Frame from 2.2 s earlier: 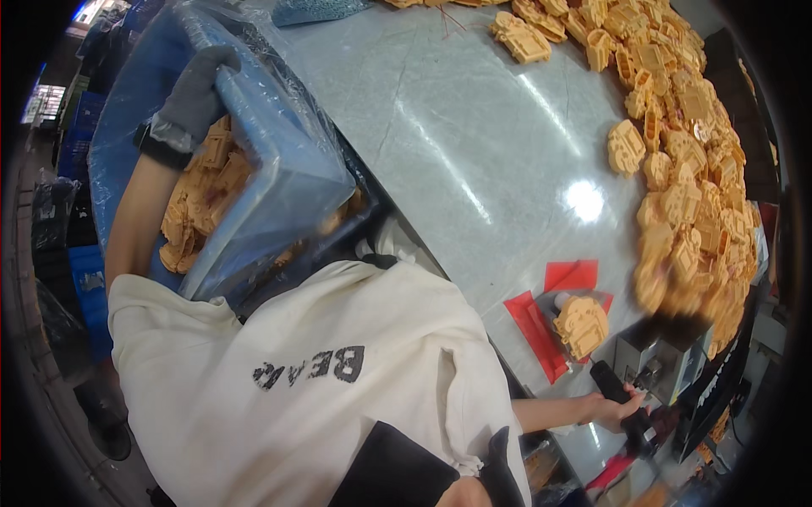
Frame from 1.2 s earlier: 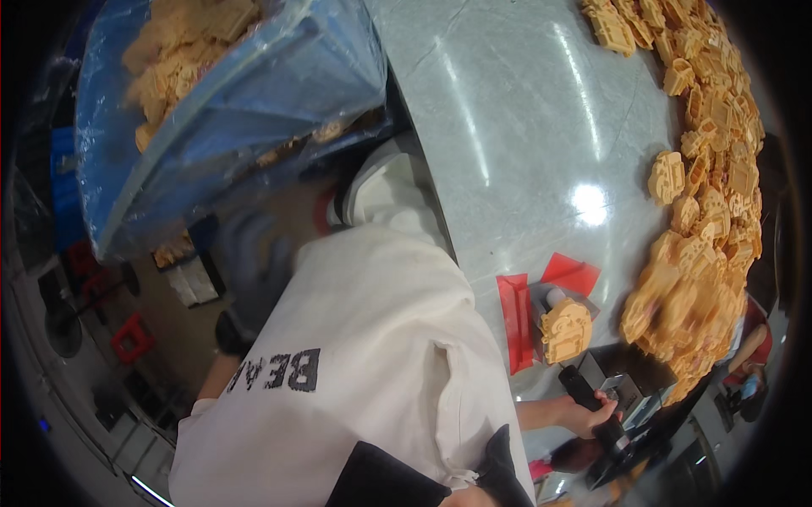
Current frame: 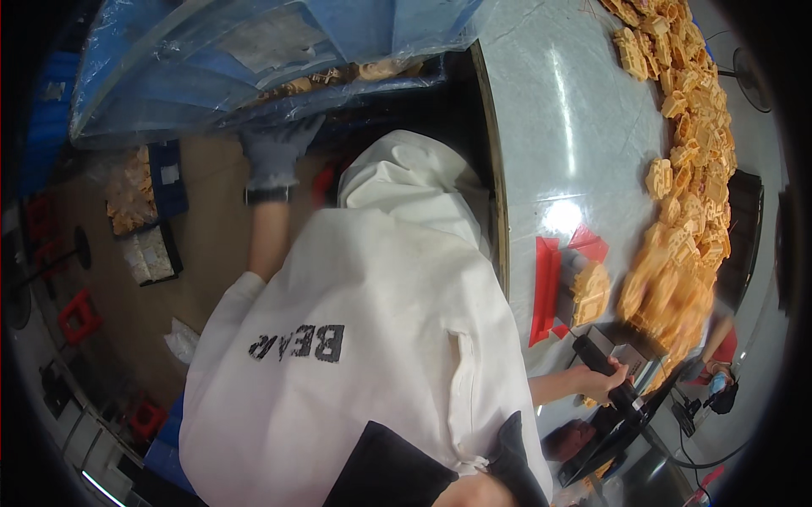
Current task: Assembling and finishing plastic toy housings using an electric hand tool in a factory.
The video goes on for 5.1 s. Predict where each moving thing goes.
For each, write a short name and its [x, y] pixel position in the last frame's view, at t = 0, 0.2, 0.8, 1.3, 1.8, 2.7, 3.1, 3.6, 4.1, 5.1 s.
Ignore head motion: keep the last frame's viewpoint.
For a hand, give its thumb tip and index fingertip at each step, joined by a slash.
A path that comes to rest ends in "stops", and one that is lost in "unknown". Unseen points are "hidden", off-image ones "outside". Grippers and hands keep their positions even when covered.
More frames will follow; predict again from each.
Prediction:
black electric screwdriver: [606, 373] [608, 371] [605, 367] [610, 366] [610, 368] [611, 372] [607, 375] [618, 359] stops
left hand: [245, 99]/[285, 79] [266, 90]/[297, 80] [262, 95]/[272, 91] [260, 94]/[275, 82] [287, 98]/[278, 92] [384, 122]/[389, 114] [516, 134]/[480, 119] [513, 119]/[473, 106] [511, 116]/[463, 107] outside
right hand: [627, 365]/[633, 375] [630, 364]/[633, 372] [630, 359]/[636, 368] [630, 355]/[637, 362] [628, 358]/[637, 366] [621, 358]/[633, 362] [615, 356]/[628, 361] [620, 341]/[638, 341] [624, 337]/[643, 333] [622, 343]/[640, 339]

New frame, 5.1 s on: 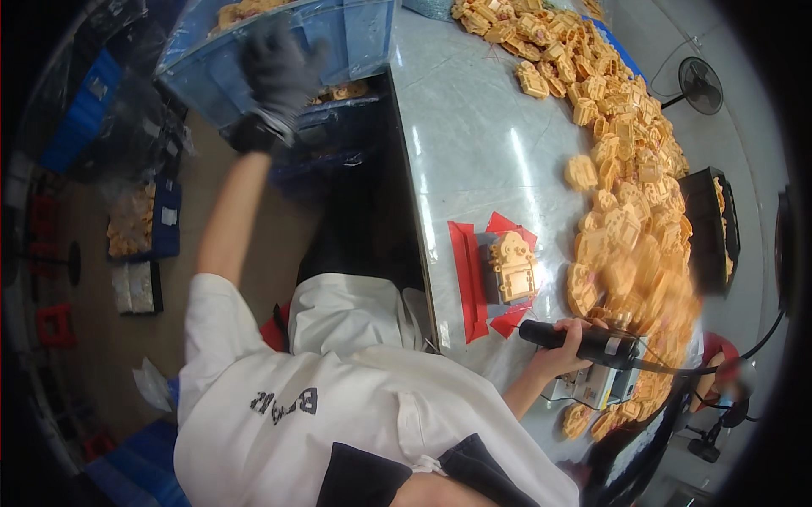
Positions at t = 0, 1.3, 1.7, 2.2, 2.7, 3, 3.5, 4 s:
light blue plastic-lined bin of toy housings: [279, 44] [289, 27] [294, 17] [294, 20] [292, 11] [293, 23] [291, 24] [298, 40]
black electric screwdriver: [581, 342] [596, 334] [585, 330] [578, 348] [575, 359] [570, 359] [578, 353] [566, 360]
left hand: [330, 44]/[291, 14] [265, 33]/[239, 29] [277, 25]/[248, 24] [241, 25]/[222, 25] outside [245, 22]/[219, 29] [251, 22]/[233, 24] [260, 40]/[247, 37]
right hand: [575, 322]/[599, 316] [579, 325]/[600, 325] [577, 333]/[598, 339] [572, 343]/[588, 354] [576, 354]/[590, 364] stops

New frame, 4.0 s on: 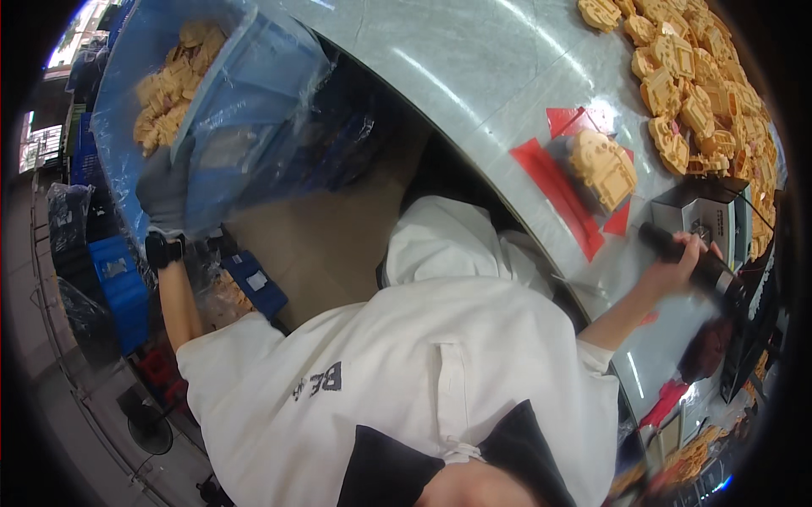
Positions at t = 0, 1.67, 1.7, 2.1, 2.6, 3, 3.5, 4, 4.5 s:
light blue plastic-lined bin of toy housings: [209, 101] [165, 84] [165, 84] [175, 82] [173, 46] [175, 33] [130, 62] [111, 111] [116, 124]
black electric screwdriver: [691, 261] [616, 83] [616, 83] [616, 83] hidden hidden hidden hidden hidden
left hand: [178, 139]/[168, 146] [100, 226]/[94, 227] [105, 232]/[103, 227] [130, 223]/[127, 209] [132, 211]/[126, 197] [122, 186]/[115, 169] [103, 154]/[84, 149] [86, 181]/[101, 146] [238, 136]/[205, 149]
right hand: [694, 236]/[710, 241] [604, 34]/[607, 22] outside [215, 6]/outside outside outside [51, 153]/[42, 145] [60, 157]/[68, 144] [54, 145]/[60, 128]

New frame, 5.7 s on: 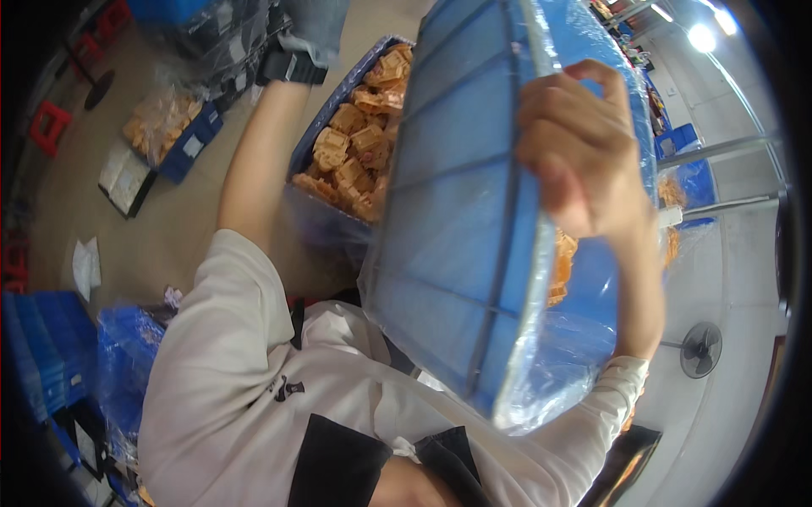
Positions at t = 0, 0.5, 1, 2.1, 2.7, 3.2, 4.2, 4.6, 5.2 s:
light blue plastic-lined bin of toy housings: [501, 222] [518, 148] [519, 156] [571, 186] [532, 179] [523, 124] [512, 138] [491, 138] [536, 166]
tan toy housing with pink part: hidden hidden [413, 118] [320, 72] hidden hidden hidden hidden hidden
left hand: outside [441, 132]/[443, 110] [420, 140]/[409, 119] [320, 71]/[306, 49] outside [443, 152]/[440, 135] [424, 125]/[418, 93] [422, 150]/[419, 137] [444, 148]/[446, 124]
right hand: [541, 160]/[547, 156] [640, 161]/[642, 177] [626, 168]/[640, 177] [544, 197]/[563, 185] [594, 193]/[594, 193] [614, 174]/[617, 197] [560, 180]/[586, 187] [474, 236]/[508, 224] [624, 239]/[625, 218]

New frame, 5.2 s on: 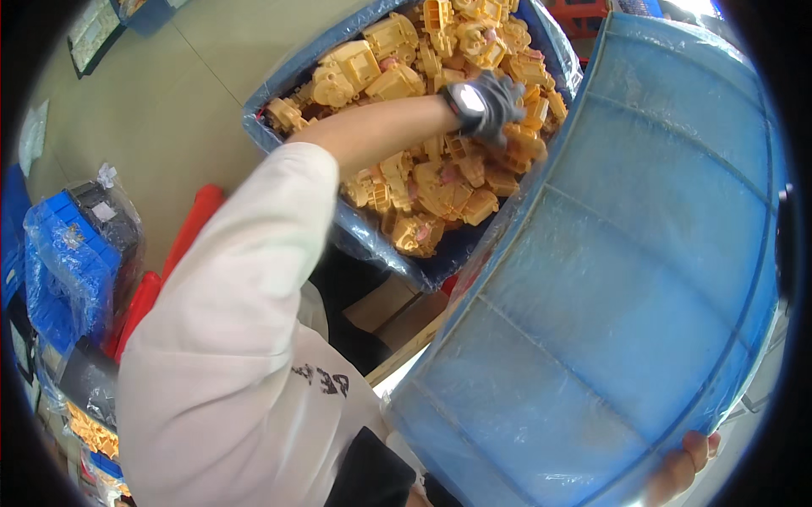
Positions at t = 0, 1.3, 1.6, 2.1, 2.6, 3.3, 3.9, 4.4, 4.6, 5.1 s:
light blue plastic-lined bin of toy housings: [609, 292] [608, 290] [608, 285] [618, 284] [610, 284] [615, 283] [594, 300] [571, 233] [581, 265] [534, 230]
left hand: [500, 135]/[518, 108] [529, 123]/[531, 97] [488, 164]/[488, 125] [502, 72]/[506, 35] [477, 132]/[483, 74] [491, 78]/[491, 40] outside/[570, 420] [361, 153]/[388, 57] [409, 100]/[455, 25] outside
right hand: [613, 506]/[630, 481] [620, 488]/[631, 478] [615, 479]/[624, 469] [610, 475]/[618, 464] [609, 467]/[613, 455] [608, 470]/[608, 458] [704, 299]/[709, 289] [696, 292]/[722, 277] [617, 360]/[632, 347] [623, 306]/[622, 299]

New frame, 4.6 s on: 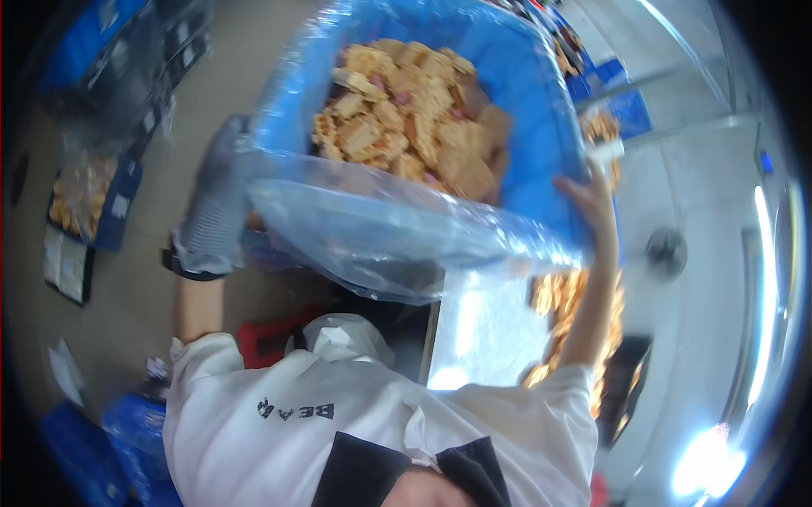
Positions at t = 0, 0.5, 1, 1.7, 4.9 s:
light blue plastic-lined bin of toy housings: [419, 146] [426, 172] [390, 179] [386, 175] [432, 216]
left hand: [263, 162]/[263, 124] [184, 109]/[190, 92] [155, 182]/[159, 154] [156, 177]/[157, 141] [399, 210]/[370, 181]
right hand: [561, 171]/[569, 154] [526, 140]/[528, 139] [477, 136]/[481, 135] [483, 152]/[502, 144] [575, 286]/[579, 272]

